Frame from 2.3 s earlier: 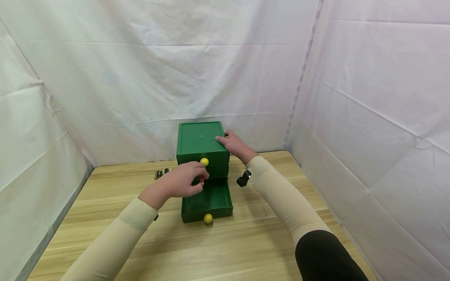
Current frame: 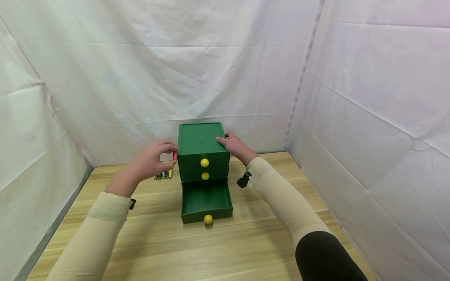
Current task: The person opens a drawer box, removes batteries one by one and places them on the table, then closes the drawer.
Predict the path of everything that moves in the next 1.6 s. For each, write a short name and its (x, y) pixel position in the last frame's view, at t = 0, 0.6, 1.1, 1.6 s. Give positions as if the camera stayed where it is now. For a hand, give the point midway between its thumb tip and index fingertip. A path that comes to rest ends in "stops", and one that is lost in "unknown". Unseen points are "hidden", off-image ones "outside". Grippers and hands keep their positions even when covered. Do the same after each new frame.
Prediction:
red battery: (174, 156) (167, 154) (160, 156) (154, 157)
left hand: (175, 158) (167, 156) (160, 157) (154, 158)

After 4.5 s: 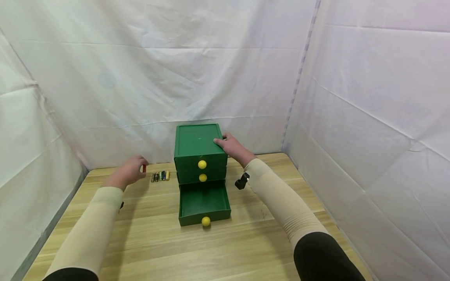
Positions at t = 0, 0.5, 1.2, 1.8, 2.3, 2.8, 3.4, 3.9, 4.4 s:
red battery: (144, 169) (144, 173) (147, 176) (149, 177) (150, 177) (150, 178) hidden hidden hidden
left hand: (145, 171) (145, 175) (147, 177) (148, 178) (149, 178) (148, 178) (150, 173) (156, 177) (178, 188)

